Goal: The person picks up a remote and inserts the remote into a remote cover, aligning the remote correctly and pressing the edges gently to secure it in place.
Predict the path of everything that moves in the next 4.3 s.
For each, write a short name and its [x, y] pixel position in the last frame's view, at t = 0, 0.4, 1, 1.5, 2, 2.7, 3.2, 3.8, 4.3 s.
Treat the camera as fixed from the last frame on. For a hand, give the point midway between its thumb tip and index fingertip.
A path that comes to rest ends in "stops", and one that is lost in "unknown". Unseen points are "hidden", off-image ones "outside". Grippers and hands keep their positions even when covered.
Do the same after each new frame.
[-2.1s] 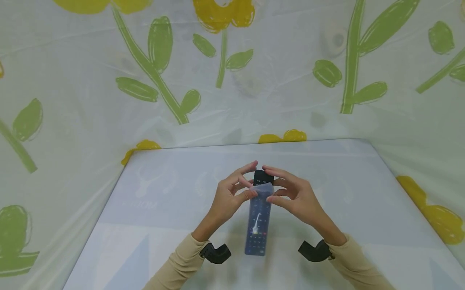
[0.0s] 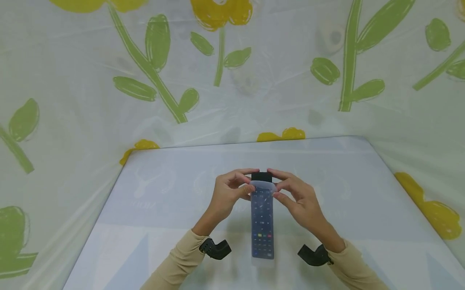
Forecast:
black remote control: [262, 215] [264, 218] [266, 220] [252, 201] [256, 203] [253, 213] [260, 211] [261, 206] [268, 207]
translucent silicone remote cover: [262, 222] [264, 224] [266, 224] [250, 207] [255, 211] [252, 217] [259, 217] [259, 209] [269, 213]
left hand: [253, 188] [254, 188] [256, 188] [248, 177] [248, 180] [249, 177] [253, 183] [265, 183] [259, 180]
right hand: [272, 195] [273, 195] [275, 186] [267, 184] [264, 184] [264, 192] [270, 190] [273, 185] [270, 178]

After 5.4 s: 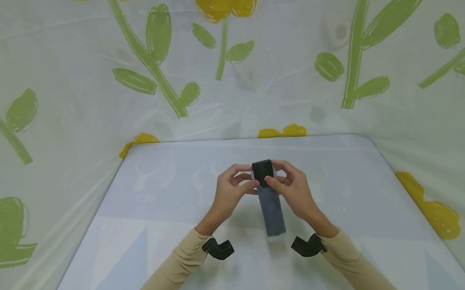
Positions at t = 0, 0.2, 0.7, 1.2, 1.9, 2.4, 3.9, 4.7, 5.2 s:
black remote control: [270, 198] [269, 200] [269, 208] [267, 213] [266, 204] [262, 211] [265, 208] [253, 201] [260, 204]
translucent silicone remote cover: [271, 207] [270, 210] [271, 218] [268, 221] [265, 214] [261, 220] [265, 217] [252, 210] [260, 215]
left hand: [256, 177] [256, 185] [254, 190] [259, 183] [259, 181] [262, 183] [265, 179] [253, 173] [258, 173]
right hand: [265, 173] [266, 174] [264, 179] [267, 181] [276, 181] [273, 199] [277, 187] [279, 185] [270, 191]

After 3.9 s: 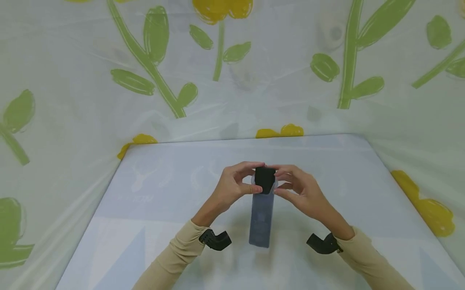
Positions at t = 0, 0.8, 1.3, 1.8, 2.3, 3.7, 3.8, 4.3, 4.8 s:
black remote control: [262, 206] [250, 200] [257, 202] [256, 210] [258, 205] [264, 205] [264, 204] [258, 201] [259, 209]
translucent silicone remote cover: [262, 215] [250, 209] [257, 214] [255, 220] [258, 215] [265, 218] [266, 218] [255, 214] [256, 220]
left hand: [262, 178] [250, 172] [255, 172] [258, 178] [258, 175] [257, 194] [255, 192] [254, 183] [255, 190]

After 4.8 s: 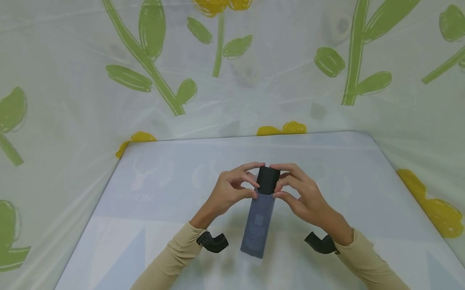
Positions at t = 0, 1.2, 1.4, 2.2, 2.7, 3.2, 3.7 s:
black remote control: [261, 212] [260, 221] [263, 215] [262, 199] [262, 201] [262, 207] [261, 208]
translucent silicone remote cover: [259, 223] [256, 231] [261, 226] [261, 208] [261, 204] [261, 211] [260, 215]
left hand: [257, 192] [259, 193] [260, 191] [265, 181] [259, 178] [258, 182] [256, 184]
right hand: [276, 197] [278, 205] [275, 193] [273, 173] [275, 175] [274, 186] [275, 190]

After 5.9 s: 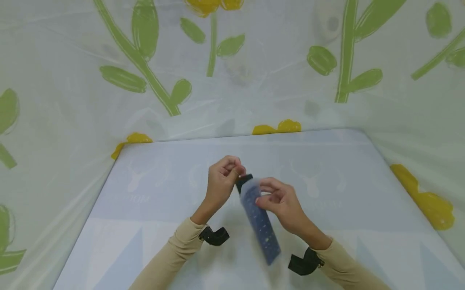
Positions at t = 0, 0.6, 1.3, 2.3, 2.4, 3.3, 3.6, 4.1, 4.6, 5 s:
black remote control: hidden [263, 204] [258, 214] [262, 195] [264, 197] [257, 200] [253, 201] [250, 201] [246, 197] [244, 193]
translucent silicone remote cover: hidden [263, 208] [257, 217] [263, 202] [266, 204] [258, 208] [251, 210] [246, 210] [241, 205] [236, 198]
left hand: [241, 167] [252, 171] [253, 179] [258, 180] [256, 180] [250, 180] [251, 183] [256, 183] [256, 187] [254, 192]

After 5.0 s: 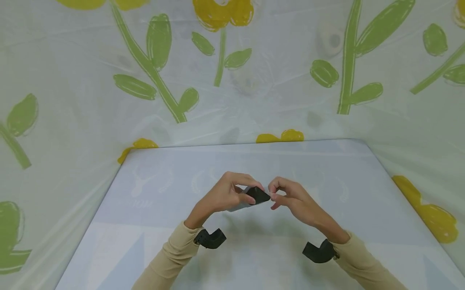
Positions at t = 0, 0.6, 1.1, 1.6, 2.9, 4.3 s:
black remote control: [249, 198] [256, 187] [258, 197] [262, 202] [265, 200] [264, 205]
translucent silicone remote cover: [242, 202] [248, 203] [253, 204] [260, 209] [262, 196] [267, 212]
left hand: [259, 197] [260, 187] [262, 185] [259, 187] [257, 198] [253, 198]
right hand: [270, 196] [278, 186] [268, 185] [268, 187] [268, 204] [261, 202]

